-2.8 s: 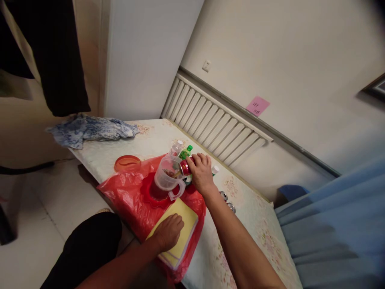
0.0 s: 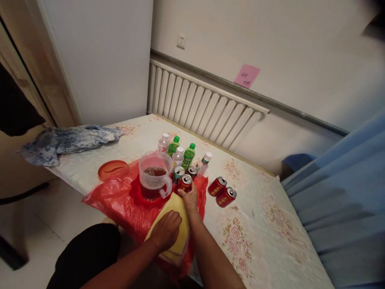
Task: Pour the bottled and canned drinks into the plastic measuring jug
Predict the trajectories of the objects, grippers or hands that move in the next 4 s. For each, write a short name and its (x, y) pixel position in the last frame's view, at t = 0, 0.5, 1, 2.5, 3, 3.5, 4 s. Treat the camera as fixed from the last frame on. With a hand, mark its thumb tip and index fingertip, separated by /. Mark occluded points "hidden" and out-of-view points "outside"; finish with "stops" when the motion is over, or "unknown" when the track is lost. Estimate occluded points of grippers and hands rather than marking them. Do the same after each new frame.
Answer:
red drink can: (226, 197) (226, 197) (230, 197) (186, 170) (170, 163) (165, 162) (162, 162)
right hand: (180, 189)/(188, 179) (200, 201)/(205, 194) (221, 199)/(230, 192) (192, 176)/(194, 160) (184, 165)/(177, 151) (179, 159)/(171, 151) (176, 159)/(169, 151)

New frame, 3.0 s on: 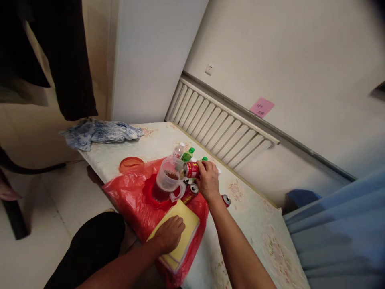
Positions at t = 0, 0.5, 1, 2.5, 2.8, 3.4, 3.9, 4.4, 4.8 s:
red drink can: (192, 169) (190, 168) (188, 167) (187, 168) (186, 168) (213, 173) (213, 194) (209, 192) (208, 193)
right hand: (199, 174)/(196, 161) (197, 168)/(192, 159) (194, 167)/(190, 159) (193, 168)/(188, 159) (193, 168)/(188, 159) (208, 179)/(213, 171) (207, 197)/(212, 194) (203, 194)/(208, 191) (204, 199)/(211, 195)

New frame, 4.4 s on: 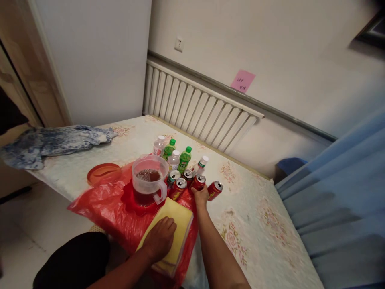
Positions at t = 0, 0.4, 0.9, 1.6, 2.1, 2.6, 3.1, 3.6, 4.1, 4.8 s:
red drink can: (214, 190) (214, 190) (214, 190) (220, 190) (220, 211) (221, 242) (220, 241) (217, 240) (216, 238) (208, 232)
right hand: (193, 187)/(199, 183) (194, 192)/(201, 185) (214, 201)/(220, 197) (207, 189)/(216, 188) (207, 212)/(215, 202) (207, 242)/(214, 222) (203, 236)/(217, 227) (202, 238)/(218, 225) (201, 237)/(215, 225) (201, 235)/(213, 230)

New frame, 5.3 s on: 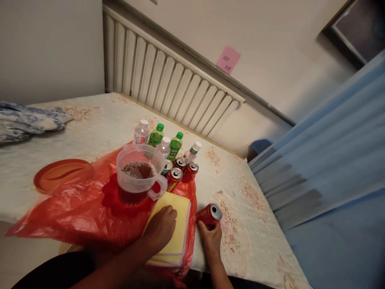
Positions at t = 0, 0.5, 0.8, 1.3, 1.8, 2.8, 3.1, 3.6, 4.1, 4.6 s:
red drink can: (209, 215) (198, 182) (179, 164) (165, 155) (161, 155) (150, 157) (151, 158) (190, 165) (191, 184) (186, 185)
right hand: (200, 220)/(208, 215) (194, 189)/(202, 174) (186, 172)/(186, 155) (182, 158)/(170, 141) (176, 150)/(165, 140) (165, 151)/(154, 143) (168, 153)/(156, 143) (186, 176)/(192, 163) (186, 190)/(192, 183) (181, 192)/(187, 186)

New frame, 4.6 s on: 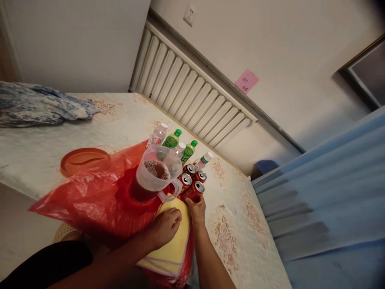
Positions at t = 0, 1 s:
right hand: (187, 197)/(193, 193) (217, 243)/(212, 254)

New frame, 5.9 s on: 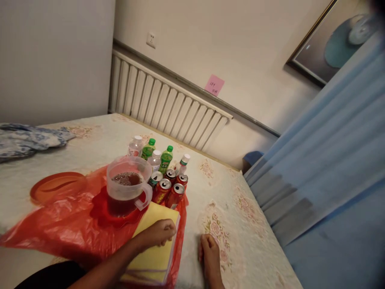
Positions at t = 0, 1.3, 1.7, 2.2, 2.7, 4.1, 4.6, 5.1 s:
clear water bottle with green and white label: (181, 167) (181, 167) (179, 169) (186, 163) (202, 193) (179, 227) (174, 232) (172, 236)
white bottle cap: (186, 157) (186, 157) (186, 159) (200, 152) (227, 177) (198, 196) hidden hidden
left hand: (177, 232)/(173, 234) (166, 231)/(168, 230) (166, 230)/(168, 229) (167, 233)/(169, 231) (169, 228)/(173, 222) (162, 252)/(173, 220) (157, 258)/(170, 224) (151, 265)/(166, 228)

